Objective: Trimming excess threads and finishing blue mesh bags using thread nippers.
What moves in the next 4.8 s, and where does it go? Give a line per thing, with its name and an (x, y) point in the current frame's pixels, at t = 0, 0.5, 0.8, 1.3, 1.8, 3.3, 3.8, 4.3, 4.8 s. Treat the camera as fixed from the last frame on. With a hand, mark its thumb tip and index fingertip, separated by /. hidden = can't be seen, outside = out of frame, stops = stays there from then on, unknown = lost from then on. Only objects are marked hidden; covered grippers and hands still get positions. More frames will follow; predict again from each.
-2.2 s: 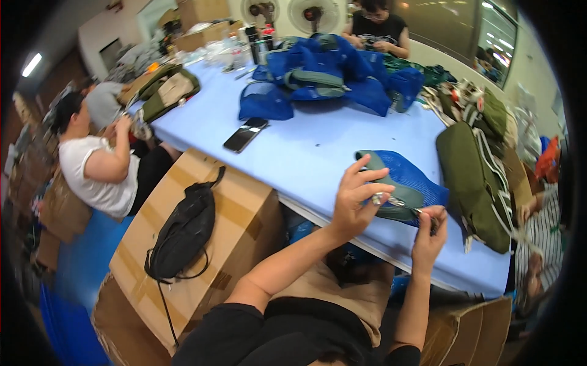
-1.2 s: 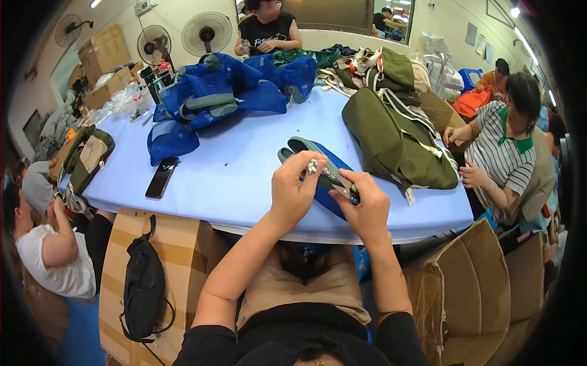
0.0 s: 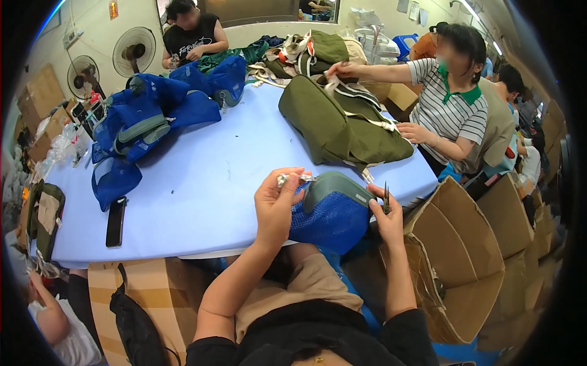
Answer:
blue mesh bag with grey-green zipper trim: (332, 212) (334, 235) (332, 236) (417, 236) outside hidden hidden hidden hidden
metal thread nippers: (386, 199) (367, 214) (374, 215) hidden hidden hidden (403, 216) (318, 193) (273, 155)
blue mesh bag with grey-green zipper trim: (115, 180) (115, 180) (115, 180) (115, 180) hidden (113, 185) (159, 180) (204, 186) (184, 186)
blue mesh bag with grey-green zipper trim: (139, 130) (139, 130) (139, 130) (139, 130) hidden (152, 131) (183, 127) (199, 137) (204, 133)
left hand: (294, 175)/(301, 172) (327, 196)/(332, 196) (318, 202)/(324, 202) (256, 172)/(260, 165) (224, 158)/(229, 157) (152, 152)/(134, 152) (206, 173)/(197, 157) (252, 211)/(244, 180) (165, 212)/(170, 198)
right hand: (369, 201)/(371, 187) (346, 227)/(352, 202) (353, 220)/(361, 208) (452, 230)/(459, 220) unknown

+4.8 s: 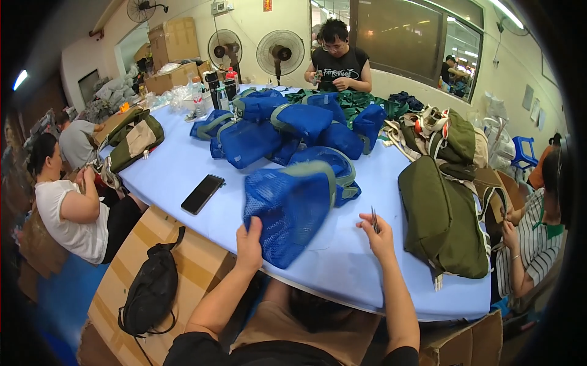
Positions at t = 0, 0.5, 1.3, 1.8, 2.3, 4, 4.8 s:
metal thread nippers: (375, 221) (372, 214) (381, 212) (370, 223) (385, 214) (354, 227) (349, 229)
blue mesh bag with grey-green zipper trim: (289, 209) (328, 236) (349, 237) (333, 237) (347, 221) (323, 219) (317, 218)
left hand: (259, 219)/(269, 209) (290, 223)/(285, 211) (319, 270)/(324, 244) (278, 248)/(273, 249) (291, 246)/(295, 239) (323, 236)/(307, 235) (309, 209)/(313, 216)
right hand: (365, 222)/(362, 217) (365, 216)/(357, 218) (368, 217)/(366, 223) (362, 237)/(352, 224) (368, 220)/(366, 212) (350, 227)/(343, 216) (344, 236)/(351, 224)

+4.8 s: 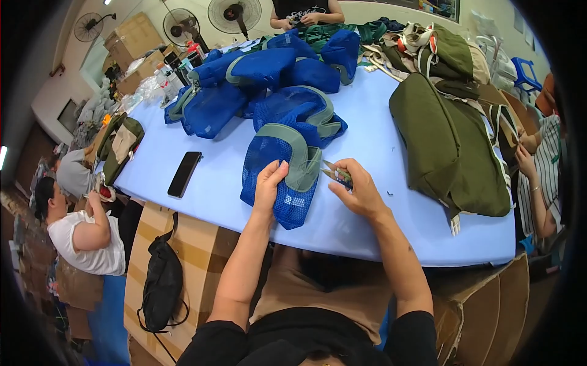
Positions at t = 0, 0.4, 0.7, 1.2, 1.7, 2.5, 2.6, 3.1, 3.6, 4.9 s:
metal thread nippers: (338, 175) (324, 176) (321, 175) (340, 183) (339, 174) (343, 172) (343, 173) (337, 188) (345, 169) (333, 177)
blue mesh bag with grey-green zipper trim: (281, 174) (295, 180) (295, 183) stops
left hand: (285, 161)/(291, 168) (298, 168)/(301, 173) (295, 167)/(303, 167) (285, 170)/(292, 164) (285, 171)/(295, 164) (288, 170)/(295, 171) (290, 170)/(296, 174) (301, 173)/(296, 185) (299, 171)/(290, 187) (300, 172)/(292, 188)
right hand: (333, 184)/(338, 168) (315, 185)/(324, 168) (321, 179)/(327, 174) (327, 194)/(327, 188) (336, 182)/(336, 171) (339, 185)/(344, 169) (335, 186)/(340, 164) (332, 192)/(332, 185) (343, 177)/(351, 166) (337, 182)/(345, 173)

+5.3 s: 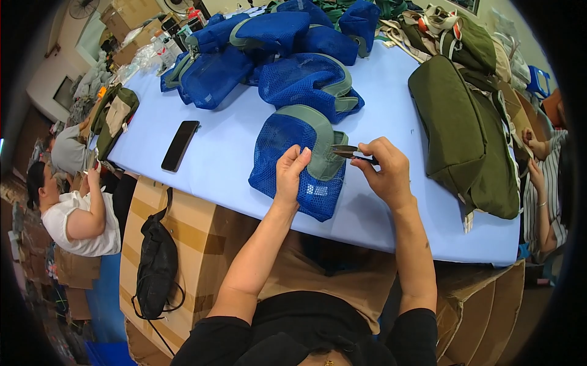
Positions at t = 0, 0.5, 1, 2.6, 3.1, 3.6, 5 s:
metal thread nippers: (351, 152) (350, 152) (347, 152) (334, 173) (356, 158) (328, 181) (340, 170)
right hand: (355, 161)/(364, 149) (353, 161)/(364, 149) (348, 161)/(358, 149) (340, 177)/(346, 168) (352, 165)/(360, 158) (332, 179)/(326, 165) (348, 177)/(352, 165)

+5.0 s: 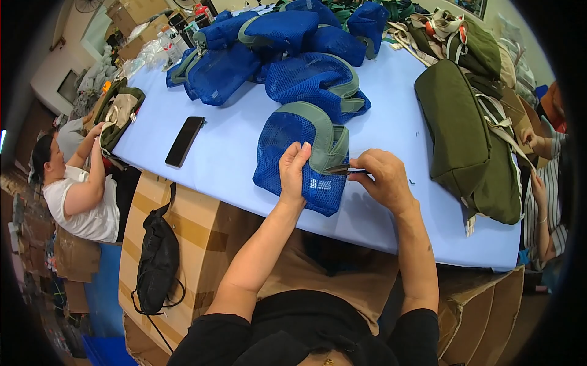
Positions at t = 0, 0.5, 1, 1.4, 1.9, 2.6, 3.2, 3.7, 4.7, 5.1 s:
metal thread nippers: (345, 169) (343, 171) (352, 159) (359, 153) (365, 151) (353, 155) (354, 156) (353, 157) (353, 170) (376, 176)
right hand: (353, 176)/(357, 164) (350, 177)/(355, 166) (360, 167)/(364, 154) (359, 161)/(369, 150) (364, 159)/(374, 148) (360, 164)/(368, 153) (361, 164)/(367, 152) (360, 165)/(366, 152) (344, 178)/(353, 162) (359, 186)/(362, 183)

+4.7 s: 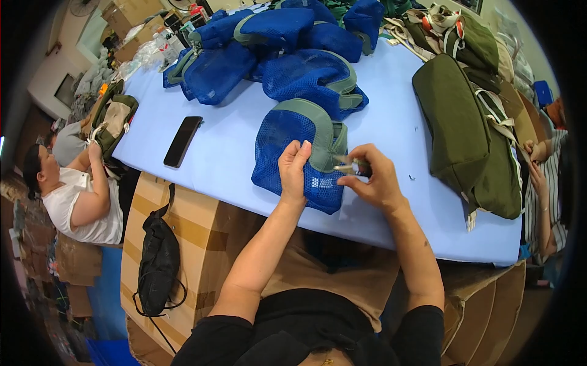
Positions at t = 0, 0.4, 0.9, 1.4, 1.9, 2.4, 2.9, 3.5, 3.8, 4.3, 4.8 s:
metal thread nippers: (352, 166) (376, 172) (369, 156) (351, 160) (395, 130) (383, 143) (397, 128) (388, 129) (395, 126) (408, 124) (404, 119)
blue mesh bag with grey-green zipper trim: (299, 156) (301, 154) (302, 155) (304, 155) (314, 160) (319, 162) (323, 166) (330, 164) (330, 162) (330, 163) (324, 163)
right hand: (343, 175)/(352, 158) (359, 182)/(361, 179) (353, 153)/(357, 154) (342, 162)/(351, 158) (385, 129)/(390, 133) (369, 146)/(362, 141) (381, 131)/(378, 141) (378, 133)/(376, 140) (383, 127)/(381, 136) (396, 123)/(390, 131) (392, 120)/(386, 125)

